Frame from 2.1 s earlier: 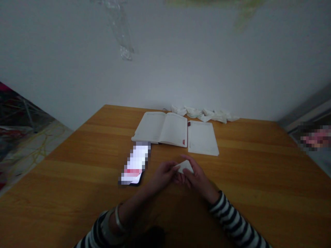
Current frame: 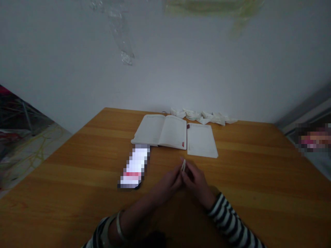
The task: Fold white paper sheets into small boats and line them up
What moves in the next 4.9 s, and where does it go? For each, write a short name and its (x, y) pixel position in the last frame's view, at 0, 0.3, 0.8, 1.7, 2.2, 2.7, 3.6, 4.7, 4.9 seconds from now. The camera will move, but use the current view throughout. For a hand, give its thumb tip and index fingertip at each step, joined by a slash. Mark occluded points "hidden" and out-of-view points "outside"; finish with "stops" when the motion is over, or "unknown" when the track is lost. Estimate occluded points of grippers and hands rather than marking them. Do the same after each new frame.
white folded paper boat: (184, 166) (180, 172) (180, 178) (177, 180) (181, 187) (184, 175) (182, 172) (182, 169) (181, 174)
left hand: (185, 177)/(189, 166) (180, 171)/(185, 165) (180, 171)/(182, 164) (183, 176)/(178, 182) (183, 173)/(184, 182) (183, 171)/(184, 178) (178, 169)/(181, 171) (175, 172)/(179, 173) (180, 175)/(182, 180)
right hand: (182, 174)/(181, 159) (188, 172)/(179, 166) (180, 174)/(179, 169) (181, 176)/(179, 163) (184, 172)/(178, 167) (183, 168)/(179, 162) (183, 181)/(182, 173) (185, 174)/(179, 169) (186, 172)/(181, 176)

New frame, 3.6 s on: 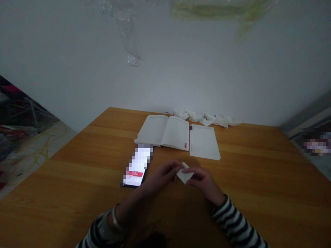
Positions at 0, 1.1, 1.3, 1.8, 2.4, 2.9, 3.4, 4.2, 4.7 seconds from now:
white folded paper boat: (185, 174) (184, 170) (184, 175) (186, 173) (185, 170) (186, 173) (183, 179) (190, 169) (187, 169)
left hand: (181, 170)/(184, 172) (178, 173)/(181, 174) (183, 176)/(184, 181) (184, 174)/(188, 180) (180, 170)/(181, 168) (184, 168)/(178, 162) (184, 172)/(181, 181) (184, 166)/(186, 173) (186, 173)/(184, 177)
right hand: (185, 182)/(184, 174) (188, 175)/(181, 170) (188, 173)/(184, 177) (190, 174)/(190, 175) (188, 173)/(190, 173) (190, 169)/(192, 170) (185, 173)/(185, 164) (179, 183)/(173, 185) (187, 174)/(187, 160)

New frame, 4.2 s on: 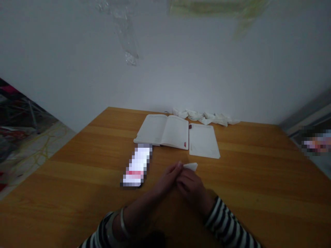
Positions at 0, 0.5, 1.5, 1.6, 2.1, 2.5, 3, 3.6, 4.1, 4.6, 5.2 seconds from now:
white folded paper boat: (190, 167) (187, 168) (186, 167) (186, 169) (185, 168) (186, 169) (186, 171) (188, 172) (188, 170) (189, 165) (186, 177)
left hand: (183, 165)/(185, 172) (185, 172)/(184, 176) (180, 168)/(183, 166) (182, 169)/(185, 166) (180, 167)/(182, 164) (185, 167)/(181, 173) (185, 168)/(187, 172) (184, 173)/(187, 160) (184, 177)/(188, 165) (187, 177)/(191, 174) (186, 171)/(189, 171)
right hand: (178, 182)/(173, 184) (186, 173)/(186, 158) (190, 170)/(189, 172) (191, 168)/(190, 170) (187, 170)/(186, 167) (188, 168)/(192, 177) (188, 169)/(187, 164) (191, 167)/(191, 160) (184, 174)/(185, 160) unknown

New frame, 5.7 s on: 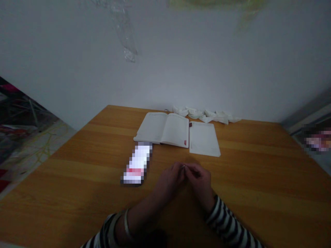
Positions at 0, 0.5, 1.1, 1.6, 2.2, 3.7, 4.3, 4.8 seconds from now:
white folded paper boat: (184, 167) (183, 169) (187, 169) (187, 163) (191, 170) (184, 166) (181, 167) (180, 168)
left hand: (183, 172)/(186, 171) (175, 160)/(177, 163) (181, 170)/(184, 167) (176, 161)/(174, 168) (184, 172)/(183, 174) (180, 163)/(181, 172) (178, 161)/(180, 167) unknown
right hand: (186, 169)/(184, 167) (194, 163)/(191, 166) (195, 165)/(192, 167) (203, 160)/(200, 165) (202, 164)/(199, 165) (185, 174)/(187, 172) (182, 170)/(184, 164) (182, 174)/(181, 164)

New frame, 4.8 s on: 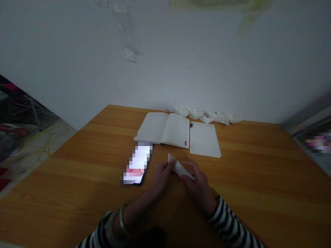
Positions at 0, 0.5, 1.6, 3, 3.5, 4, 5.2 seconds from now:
white folded paper boat: (180, 168) (172, 163) (183, 174) (182, 175) (190, 169) (183, 169) (194, 108)
right hand: (182, 175)/(181, 164) (183, 175)/(177, 164) (183, 178)/(181, 173) (176, 184)/(179, 177) (185, 173)/(189, 166) (185, 170)/(185, 168) (204, 108)/(203, 112)

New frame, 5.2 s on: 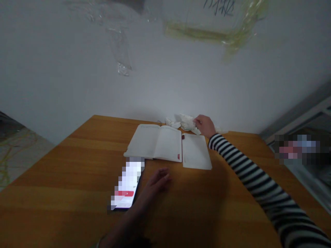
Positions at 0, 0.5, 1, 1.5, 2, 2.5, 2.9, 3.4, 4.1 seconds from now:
white paper sheet: (196, 151) (196, 151) (196, 151) (196, 151) (196, 151) (194, 149) (196, 150) (189, 176) (185, 174)
left hand: (168, 175)/(168, 171) (171, 178)/(170, 174) (173, 182)/(172, 177) (173, 184)/(172, 178) (172, 186)/(173, 179) (172, 185)/(173, 180) (173, 184)/(174, 180) (182, 198)/(183, 182) (179, 188)/(179, 185)
right hand: (195, 122)/(195, 125) (192, 123)/(192, 124) (187, 124)/(188, 123) (184, 123)/(183, 122) (182, 124)/(181, 122) (190, 157)/(189, 149) (191, 163)/(189, 158) (188, 202)/(176, 194) (194, 187)/(191, 191)

